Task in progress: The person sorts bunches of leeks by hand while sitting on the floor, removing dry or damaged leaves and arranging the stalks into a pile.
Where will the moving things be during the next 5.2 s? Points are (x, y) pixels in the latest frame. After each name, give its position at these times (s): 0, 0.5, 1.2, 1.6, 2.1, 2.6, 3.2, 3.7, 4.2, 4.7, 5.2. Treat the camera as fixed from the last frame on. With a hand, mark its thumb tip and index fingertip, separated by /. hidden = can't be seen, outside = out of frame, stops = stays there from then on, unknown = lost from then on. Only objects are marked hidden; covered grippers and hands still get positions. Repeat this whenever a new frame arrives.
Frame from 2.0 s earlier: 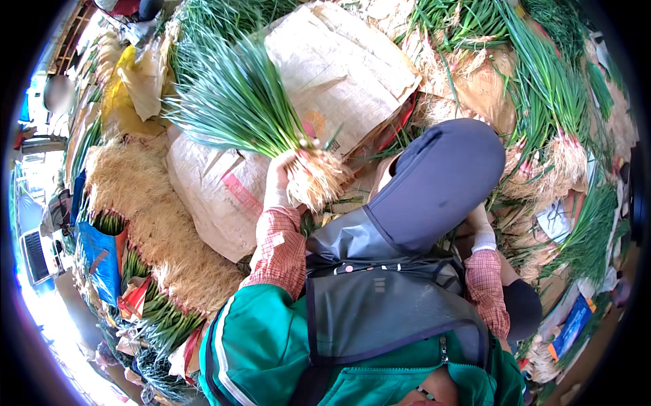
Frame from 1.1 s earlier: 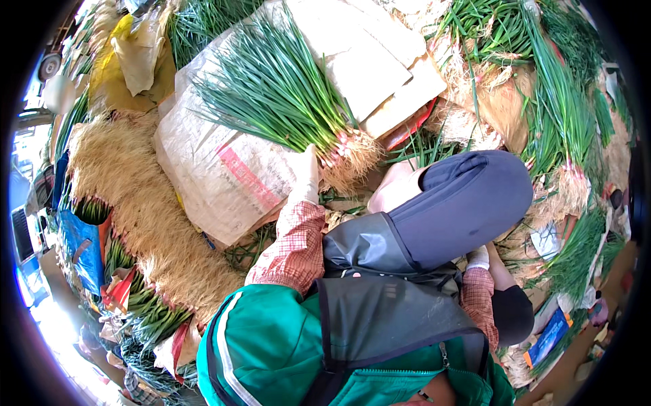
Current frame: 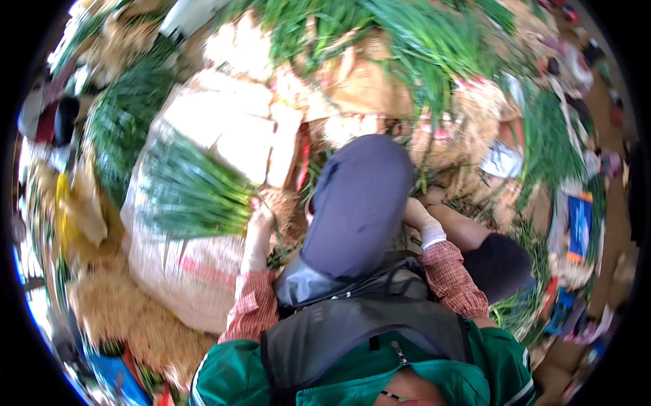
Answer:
large bunch of leeks: (212, 195) (204, 166) stops
small bunch of leeks: hidden hidden (405, 84) (396, 91) (395, 90) (389, 90) (380, 91) (373, 95) (382, 95) (393, 77) (392, 83)
single leek stalk: hidden hidden hidden hidden hidden hidden (406, 98) (401, 96) (417, 104) (554, 148) hidden
left hand: (261, 217)/(260, 210) (230, 156)/(235, 145) (431, 127)/(440, 122) (417, 138)/(421, 142) (420, 127)/(433, 129) (413, 134)/(416, 139) (410, 132)/(419, 136) (399, 134)/(407, 140) (409, 137)/(415, 137) (422, 125)/(428, 119) (421, 123)/(430, 122)
right hand: (396, 206)/(395, 200) (468, 91)/(469, 90) (463, 114)/(464, 115) (419, 121)/(414, 123) (470, 99)/(478, 99) (421, 118)/(417, 116) (425, 136)/(431, 142) (418, 117)/(415, 122) (436, 150)/(432, 151) (549, 181)/(546, 177) (476, 95)/(474, 96)

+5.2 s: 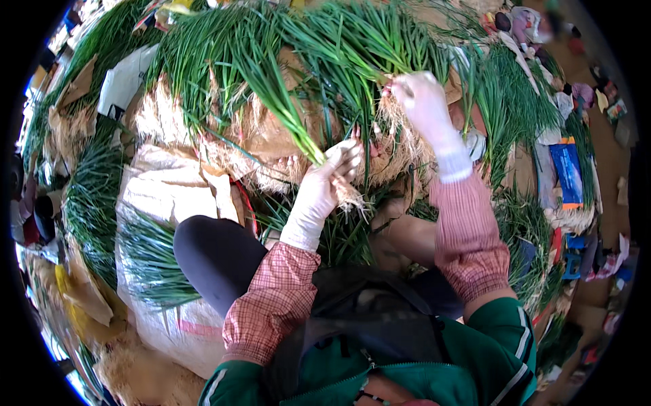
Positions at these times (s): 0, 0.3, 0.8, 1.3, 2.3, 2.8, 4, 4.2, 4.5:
small bunch of leeks: (290, 120) (295, 132) (289, 125) (301, 120) (282, 135) (273, 134) (293, 119) (298, 120) (289, 121)
left hand: (333, 151)/(345, 143) (339, 163)/(344, 163) (327, 152)/(339, 145) (340, 160)/(339, 159) (314, 179)/(318, 160) (312, 161)/(314, 150) (328, 150)/(333, 149) (331, 157)/(334, 157) (322, 154)/(326, 152)
right hand: (388, 93)/(389, 92) (336, 151)/(346, 149) (354, 113)/(359, 109) (334, 140)/(330, 145) (348, 169)/(351, 173) (400, 167)/(388, 156) (344, 144)/(349, 145) (324, 136)/(325, 135) (330, 134)/(337, 139)

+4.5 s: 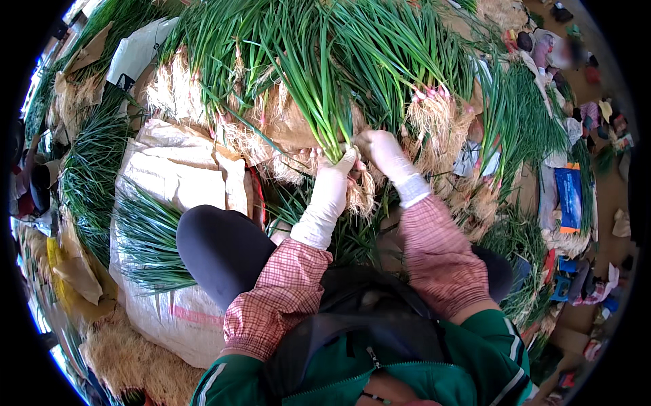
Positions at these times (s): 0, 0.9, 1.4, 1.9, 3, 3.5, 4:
small bunch of leeks: (321, 112) (329, 119) (316, 108) (324, 112) (331, 122) (347, 129) (326, 121)
left hand: (353, 151)/(358, 150) (358, 153)/(357, 154) (369, 154)/(370, 152) (363, 160)/(364, 154) (361, 168)/(360, 159) (371, 183)/(371, 181) (348, 173)/(345, 169)
right hand: (361, 131)/(366, 138) (373, 134)/(371, 139) (388, 112)/(388, 116) (359, 152)/(348, 158) (383, 168)/(389, 165) (380, 186)/(377, 190) (385, 185)/(386, 186)

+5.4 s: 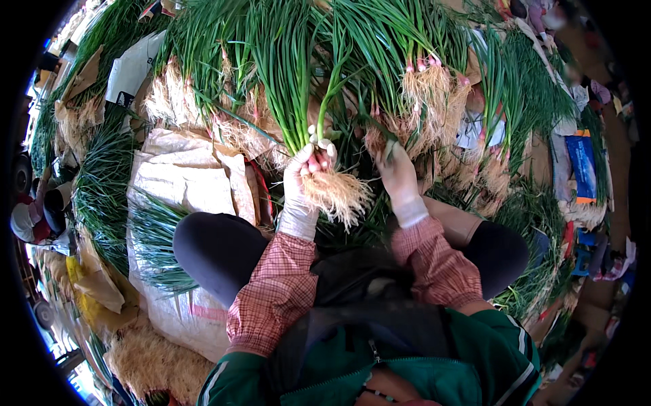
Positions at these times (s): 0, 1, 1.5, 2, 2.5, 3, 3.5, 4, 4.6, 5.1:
small bunch of leeks: (293, 107) (322, 109) (323, 114) (317, 115) (308, 116) (318, 115) (241, 110) (320, 118) stops
thin leek stalk: hidden hidden hidden hidden hidden hidden hidden (360, 113) (353, 120) (585, 205)
left hand: (314, 147)/(317, 148) (355, 150)/(357, 150) (354, 157)/(354, 163) (349, 152)/(350, 153) (328, 145)/(338, 149) (334, 154)/(345, 155) (271, 142)/(287, 133) (353, 168)/(354, 162) (353, 169)/(350, 166) (342, 153)/(345, 153)
right hand: (386, 155)/(380, 156) (360, 125)/(361, 127) (364, 139)/(371, 140) (357, 132)/(353, 136) (349, 158)/(343, 150) (389, 133)/(397, 129) (375, 200)/(374, 193) (363, 145)/(363, 148) (362, 139)/(361, 146) (570, 222)/(571, 213)

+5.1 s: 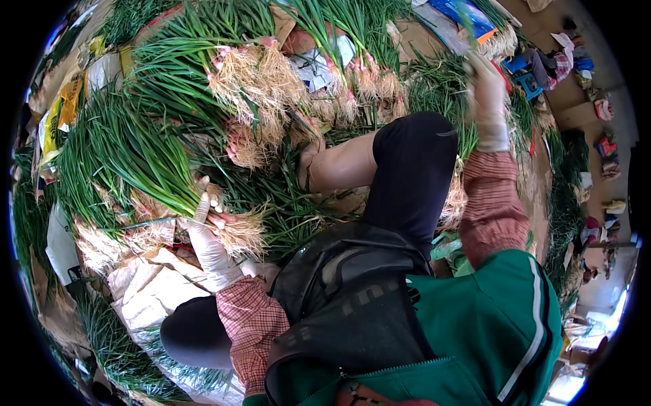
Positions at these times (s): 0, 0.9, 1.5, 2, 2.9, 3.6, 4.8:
small bunch of leeks: (168, 183) (177, 181) (174, 178) (175, 180) (178, 176) (177, 174) (150, 211)
left hand: (202, 194)/(207, 191) (221, 190)/(227, 188) (210, 190)/(216, 177) (207, 195)/(218, 189) (214, 193)/(222, 184) (220, 191)/(225, 186) (192, 229)/(202, 218)
right hand: (468, 63)/(462, 54) (227, 175)/(233, 173) (241, 143)/(251, 139) (211, 164)/(206, 174) (224, 166)/(228, 174) (226, 137)/(220, 143) (296, 190)/(300, 181)

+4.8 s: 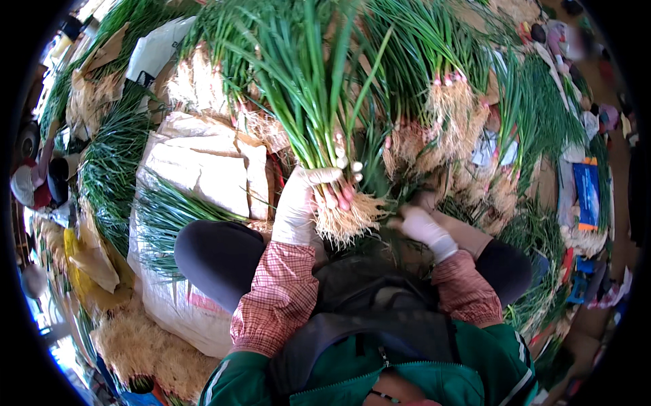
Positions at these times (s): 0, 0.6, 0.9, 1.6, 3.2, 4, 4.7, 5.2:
small bunch of leeks: (313, 117) (328, 116) (336, 121) (321, 113) (336, 116) (337, 117) (341, 121) (349, 124)
left hand: (337, 169)/(348, 169) (358, 165)/(365, 159) (357, 172)/(362, 171) (339, 160)/(351, 163) (370, 167)/(371, 165) (372, 173)/(371, 168) (369, 175)/(370, 176) (370, 179)/(371, 170)
right hand: (401, 214)/(407, 210) (381, 173)/(385, 176) (370, 132)/(375, 132) (359, 162)/(358, 161) (355, 107)/(363, 103) (396, 66)/(394, 75) (367, 62)/(364, 64) (413, 28)/(408, 30)

